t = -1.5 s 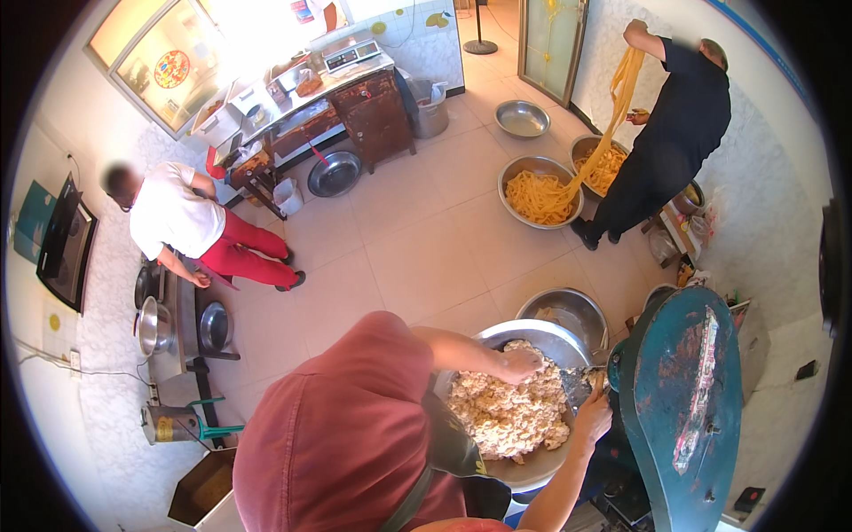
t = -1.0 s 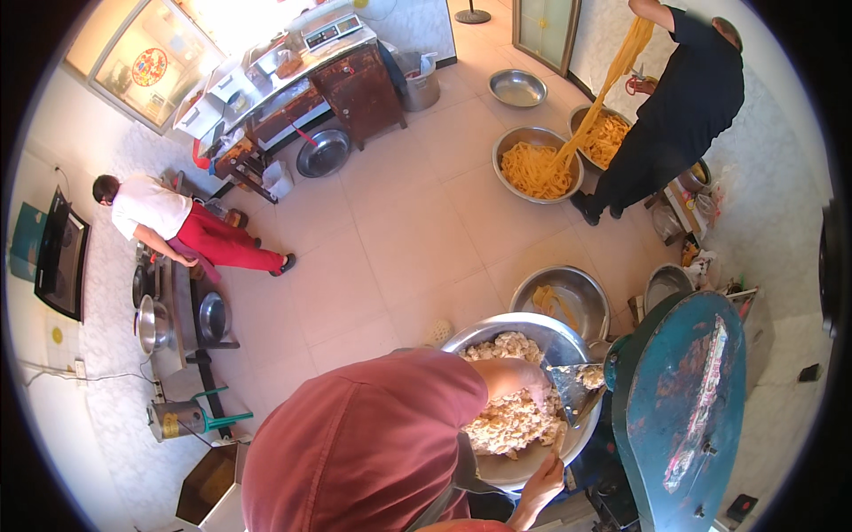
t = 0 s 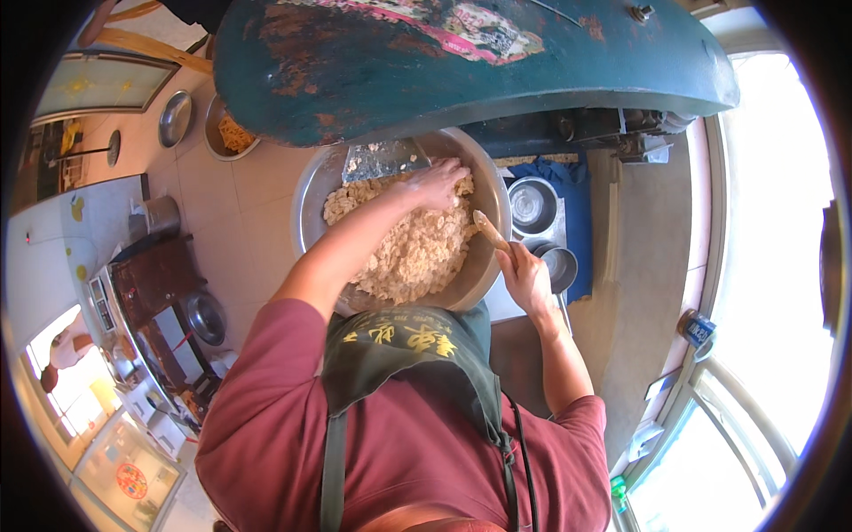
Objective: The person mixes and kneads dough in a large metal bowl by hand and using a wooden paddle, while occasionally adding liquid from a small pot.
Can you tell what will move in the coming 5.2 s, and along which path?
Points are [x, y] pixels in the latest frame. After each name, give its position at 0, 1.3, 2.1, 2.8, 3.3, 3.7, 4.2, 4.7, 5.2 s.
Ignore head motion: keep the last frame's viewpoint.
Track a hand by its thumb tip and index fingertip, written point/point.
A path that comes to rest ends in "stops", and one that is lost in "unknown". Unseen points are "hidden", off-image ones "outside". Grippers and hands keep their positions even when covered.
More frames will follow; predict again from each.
short wooden paddle: [491, 233] [404, 117] [401, 134] [405, 137] [408, 140] [397, 141] [396, 152] [401, 140] [387, 131]
crumbly dough: [405, 242] [409, 224] [403, 221] [399, 232] [385, 243] [393, 242] [395, 236] [405, 235] [396, 233]
left hand: [443, 191]/[465, 166] [406, 207]/[405, 176] [411, 208]/[417, 179] [416, 219]/[418, 183] [384, 165]/[383, 132] [389, 211]/[397, 185] [404, 235]/[415, 207] [407, 190]/[400, 184] [402, 248]/[408, 220]
right hand: [501, 253]/[508, 254] [407, 125]/[425, 122] [401, 136]/[423, 135] [379, 148]/[376, 126] [408, 144]/[432, 147] [397, 143]/[420, 154] [401, 159]/[425, 164] [403, 150]/[424, 154] [394, 139]/[413, 142]

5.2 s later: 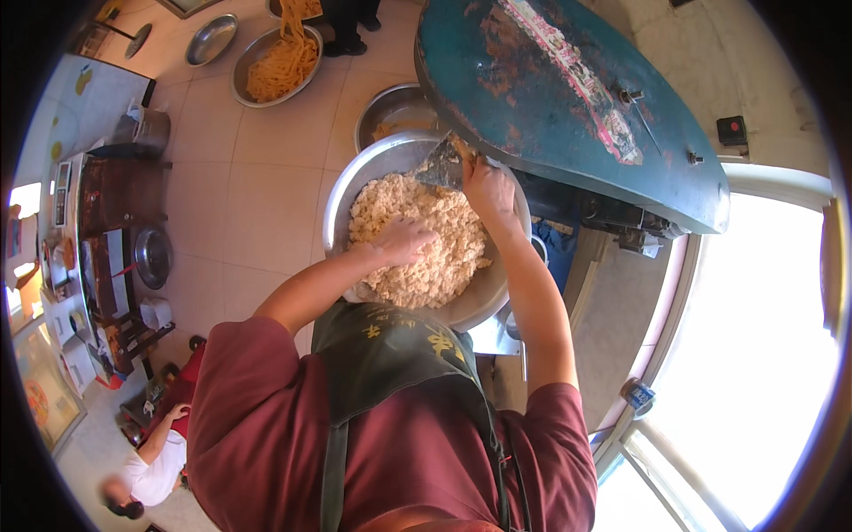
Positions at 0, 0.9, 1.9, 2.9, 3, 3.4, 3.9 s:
short wooden paddle: [463, 152] [457, 150] [468, 150] [470, 150] [482, 166] [460, 176] [492, 212]
left hand: [419, 258]/[434, 235] [427, 241]/[438, 220] [426, 241]/[431, 222] [439, 213]/[455, 182] [452, 185]/[466, 155] [428, 209]/[442, 182] [365, 203]/[366, 213]
right hand: [468, 162]/[478, 170] [461, 165]/[473, 170] [466, 160]/[482, 162] [468, 164]/[479, 169] [483, 174]/[492, 181] [465, 179]/[478, 182] [507, 231]/[513, 233]

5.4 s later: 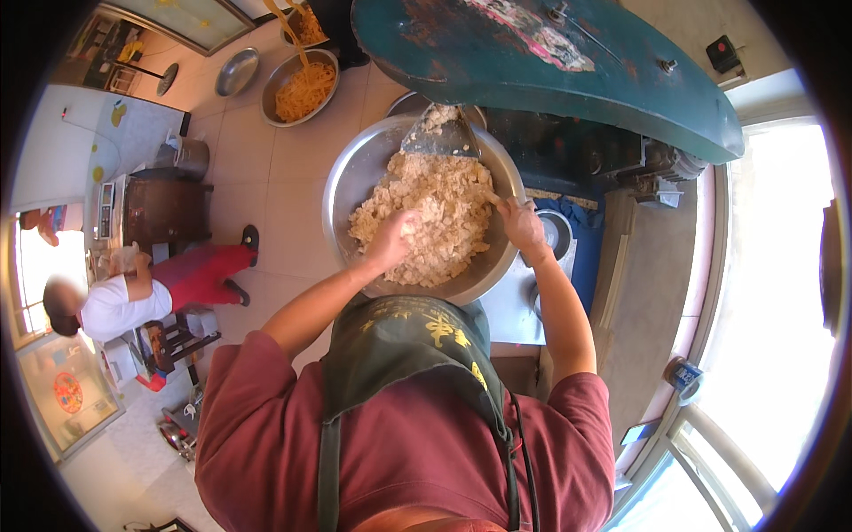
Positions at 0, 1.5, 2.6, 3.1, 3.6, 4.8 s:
short wooden paddle: [494, 199] [514, 239] [501, 189] [507, 188] [503, 194] [455, 114]
crumbly dough: [426, 219] [441, 226] [437, 225] [449, 225] [442, 222] [436, 216]
left hand: [404, 240]/[418, 211] [434, 228]/[426, 205] [377, 204]/[384, 214] [451, 235]/[438, 223] [427, 223]/[421, 213] [412, 226]/[421, 208]
right hand: [502, 208]/[510, 202] [523, 254]/[528, 251] [511, 207]/[519, 201] [518, 206]/[525, 202] [516, 210]/[522, 204] [456, 130]/[471, 132]

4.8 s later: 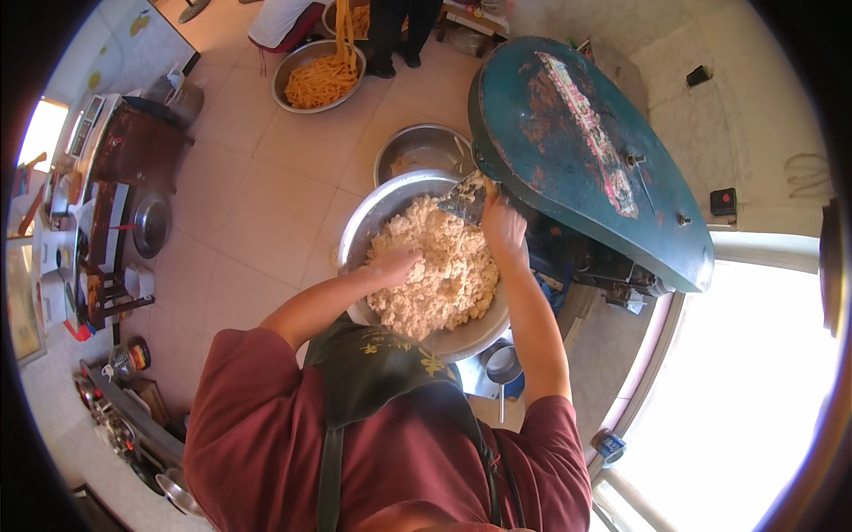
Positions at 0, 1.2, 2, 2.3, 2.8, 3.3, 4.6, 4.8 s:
short wooden paddle: [489, 188] [493, 205] [490, 187] [489, 188] [488, 205] [499, 224] [491, 220] [490, 201]
left hand: [406, 272]/[420, 258] [425, 271]/[423, 266] [436, 261]/[440, 246] [449, 261]/[447, 253] [444, 266]/[459, 238] [460, 206]/[471, 193] [445, 266]/[433, 260] [421, 286]/[427, 273]
right hand: [485, 204]/[495, 209] [488, 216]/[495, 220] [486, 192]/[496, 209] [486, 196]/[497, 209] [488, 216]/[498, 225] [504, 229]/[506, 240] [496, 226]/[506, 233] [491, 200]/[502, 197]

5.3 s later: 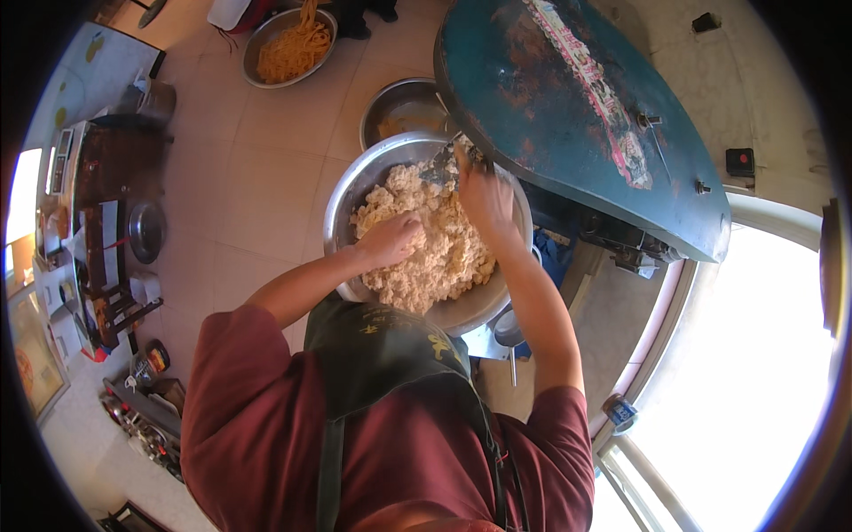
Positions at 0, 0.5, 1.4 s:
short wooden paddle: [462, 157] [473, 153] [480, 144]
left hand: [406, 247]/[418, 229] [412, 237]/[428, 220] [431, 225]/[434, 196]

